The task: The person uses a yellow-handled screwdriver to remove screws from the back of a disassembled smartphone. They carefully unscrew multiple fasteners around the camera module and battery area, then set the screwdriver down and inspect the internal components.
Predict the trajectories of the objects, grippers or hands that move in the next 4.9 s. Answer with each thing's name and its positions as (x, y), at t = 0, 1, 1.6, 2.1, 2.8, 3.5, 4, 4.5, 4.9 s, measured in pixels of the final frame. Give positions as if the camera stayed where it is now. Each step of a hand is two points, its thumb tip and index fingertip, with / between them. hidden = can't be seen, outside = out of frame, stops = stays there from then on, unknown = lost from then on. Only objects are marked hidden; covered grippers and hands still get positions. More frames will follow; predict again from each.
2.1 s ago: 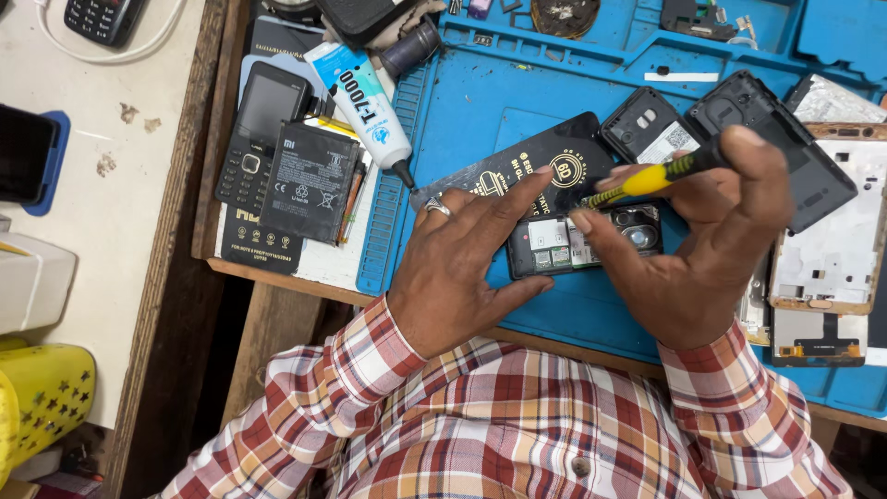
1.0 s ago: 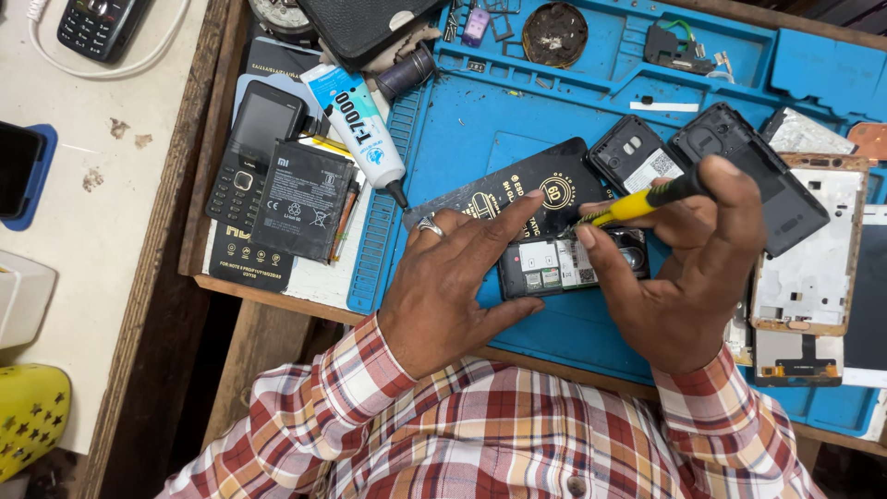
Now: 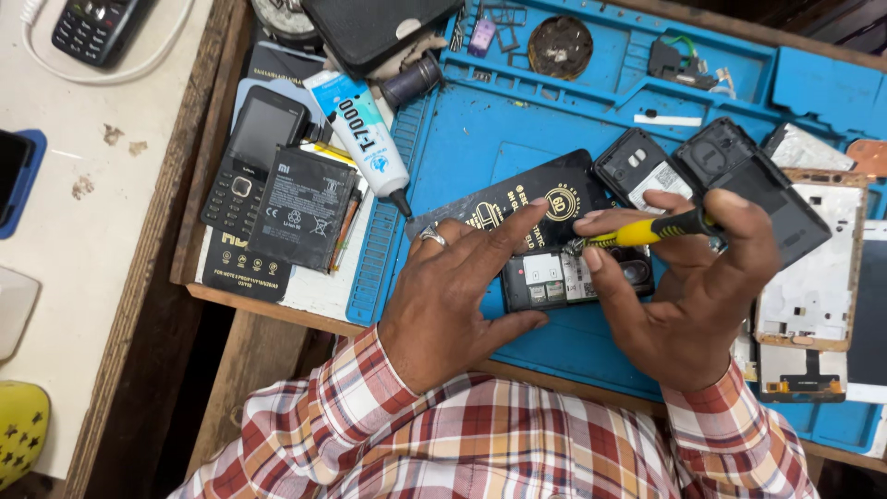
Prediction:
yellow and black screwdriver: (640, 231) (647, 230) (658, 226) (656, 224) (660, 228) (660, 232) (652, 223) (637, 228) (638, 224)
left hand: (539, 329)/(540, 199) (548, 334)/(542, 201) (547, 337)/(539, 207) (547, 337)/(540, 207) (609, 17)/outside outside (549, 317)/(538, 211) (543, 315)/(537, 241) (546, 318)/(537, 242)
right hand: (597, 246)/(722, 196) (599, 254)/(716, 185) (596, 246)/(730, 183) (606, 248)/(742, 178) (603, 254)/(739, 171) (609, 255)/(740, 191) (603, 245)/(727, 184) (599, 244)/(697, 181) (592, 243)/(696, 183)

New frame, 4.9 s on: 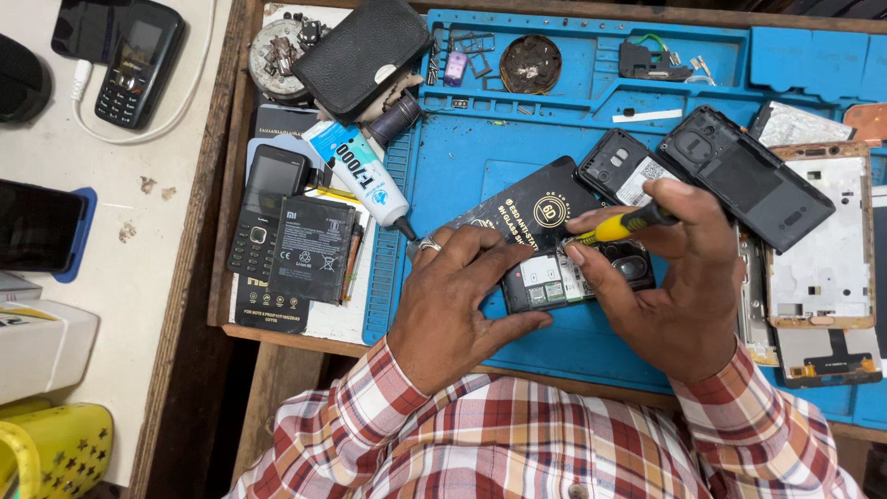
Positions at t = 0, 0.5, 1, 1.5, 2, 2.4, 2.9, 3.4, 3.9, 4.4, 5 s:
yellow and black screwdriver: (618, 226) (622, 224) (625, 220) (624, 225) (702, 195) (676, 219) (654, 229) (669, 219) (685, 214) (676, 233) (629, 255)
opened black phone with white labels and round speaker: (577, 274) (578, 275) (577, 275) (576, 277) (573, 281) (573, 281) (569, 277) (567, 273) (556, 252) (515, 202) (550, 232)
left hand: (545, 325)/(528, 251) (542, 329)/(524, 257) (542, 331)/(525, 257) (542, 331)/(525, 257) (540, 327)/(521, 254) (551, 332)/(519, 254) (549, 329)/(522, 252) (547, 322)/(527, 244) (539, 309)/(511, 235) (490, 257)/(465, 181) (509, 322)/(491, 282)
right hand: (581, 247)/(664, 181) (584, 245)/(674, 178) (591, 243)/(682, 174) (592, 245)/(681, 185) (641, 240)/(784, 198) (623, 238)/(770, 182) (602, 246)/(666, 186) (613, 239)/(643, 208) (622, 232)/(658, 204) (639, 245)/(629, 234) (561, 270)/(571, 242)

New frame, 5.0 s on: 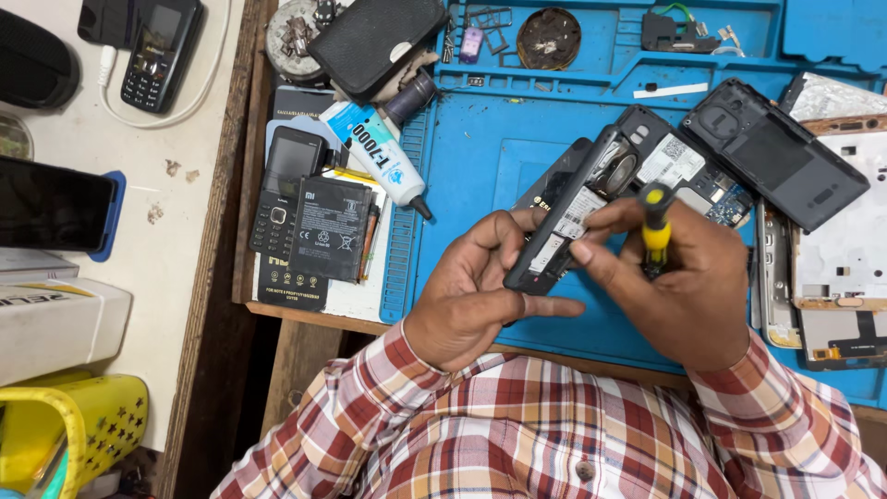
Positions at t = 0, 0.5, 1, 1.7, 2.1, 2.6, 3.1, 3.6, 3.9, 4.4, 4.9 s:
yellow and black screwdriver: (656, 236) (599, 279) (574, 324) (573, 317) (580, 315) (586, 308) (591, 308) (585, 301) (582, 296) (596, 309) (608, 311)
opened black phone with white labels and round speaker: (572, 211) (545, 211) (525, 212) (544, 232) (539, 230) (522, 219) (523, 224) (538, 224) (542, 226) (508, 214) (515, 208)
left hand: (528, 302)/(510, 260) (488, 266)/(508, 208) (488, 276)/(522, 207) (488, 224)/(539, 205) (490, 220)/(544, 208) (471, 205)/(543, 216) (475, 204)/(542, 210) (484, 214)/(532, 197) (488, 218)/(532, 188) (459, 199)/(511, 168) (463, 198)/(512, 168)
right hand: (583, 251)/(595, 222) (536, 305)/(567, 234) (528, 289)/(548, 232) (526, 304)/(570, 254) (538, 304)/(570, 252) (535, 312)/(550, 242) (529, 317)/(550, 245) (531, 306)/(558, 248) (528, 304)/(564, 251) (523, 309)/(551, 234) (534, 307)/(557, 245)

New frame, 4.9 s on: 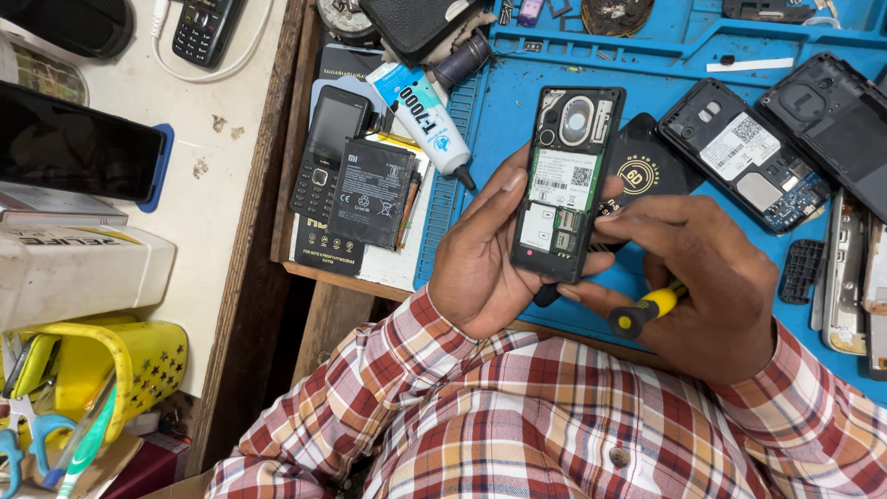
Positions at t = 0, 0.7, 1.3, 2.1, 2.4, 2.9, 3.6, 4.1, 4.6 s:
yellow and black screwdriver: (660, 302) (681, 279) (635, 327) (666, 291) (690, 291) (858, 259) (729, 266) (778, 208) (770, 264)
opened black phone with white labels and round speaker: (565, 184) (560, 164) (597, 205) (631, 217) (624, 207) (622, 229) (598, 225) (574, 244) (563, 234)
left hand: (510, 171)/(565, 141) (521, 197)/(544, 139) (555, 230)/(581, 181) (591, 247)/(613, 203) (569, 210)/(608, 195) (534, 188)/(607, 214) (561, 219)/(543, 130) (577, 241)/(550, 131) (578, 235)/(523, 117)
right hand: (576, 292)/(611, 227) (598, 261)/(619, 208) (552, 308)/(597, 225) (607, 271)/(621, 254) (615, 259)/(615, 241) (801, 209)/(768, 205) (625, 272)/(639, 205) (760, 200)/(699, 208) (719, 237)/(710, 224)

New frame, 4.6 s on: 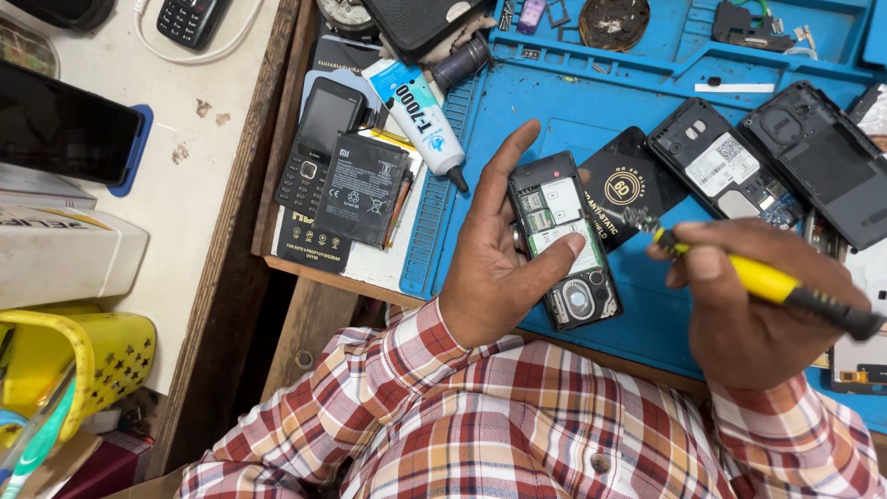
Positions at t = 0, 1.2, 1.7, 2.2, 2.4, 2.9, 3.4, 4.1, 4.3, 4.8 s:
yellow and black screwdriver: (759, 279) (659, 314) (740, 304) (791, 272) (781, 257) (825, 244) (807, 245) (797, 196) (793, 201) (757, 208)
opened black phone with white labels and round speaker: (563, 241) (556, 232) (568, 231) (593, 270) (599, 271) (629, 239) (639, 240) (652, 236) (657, 236) (660, 235)
left hand: (578, 243)/(529, 126) (571, 235)/(527, 126) (579, 226)/(537, 132) (606, 292)/(606, 203) (609, 376)/(623, 212) (625, 328)/(673, 173) (629, 334)/(659, 163) (635, 332)/(666, 156) (635, 332)/(672, 157) (635, 331)/(674, 159)
right hand: (713, 250)/(703, 238) (613, 261)/(618, 244) (690, 251)/(690, 245) (741, 248)/(751, 231) (734, 237)/(867, 167) (838, 259)/outside (793, 244)/outside (738, 203)/(880, 143) (731, 204)/(866, 140) (720, 232)/(798, 169)

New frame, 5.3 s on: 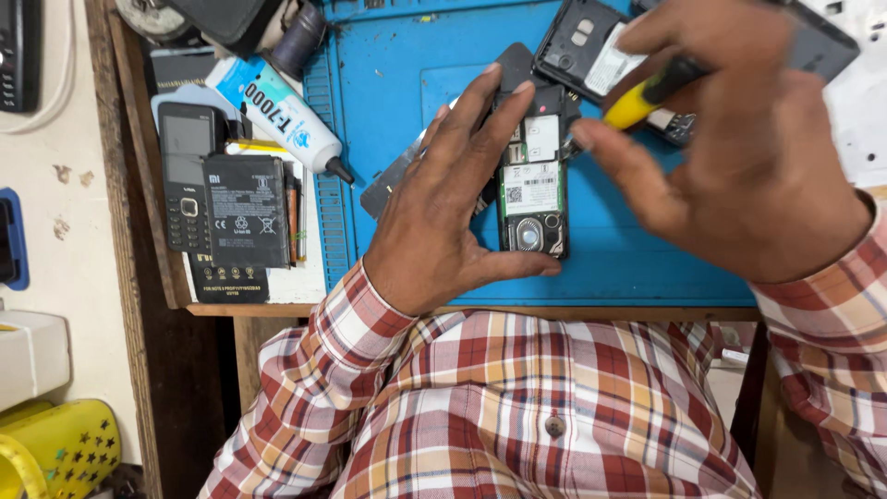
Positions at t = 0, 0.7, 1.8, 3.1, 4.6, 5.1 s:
yellow and black screwdriver: (631, 107) (600, 131) (604, 122) (594, 140) (603, 125) (598, 130)
left hand: (556, 282)/(523, 88) (608, 199)/(611, 111) (612, 150)/(614, 86) (599, 166)/(602, 114) (591, 153)/(595, 119) (601, 151)/(584, 118)
right hand: (588, 141)/(665, 20) (568, 217)/(595, 85) (653, 108)/(625, 104) (655, 114)/(609, 118) (669, 104)/(623, 109) (660, 104)/(616, 109)

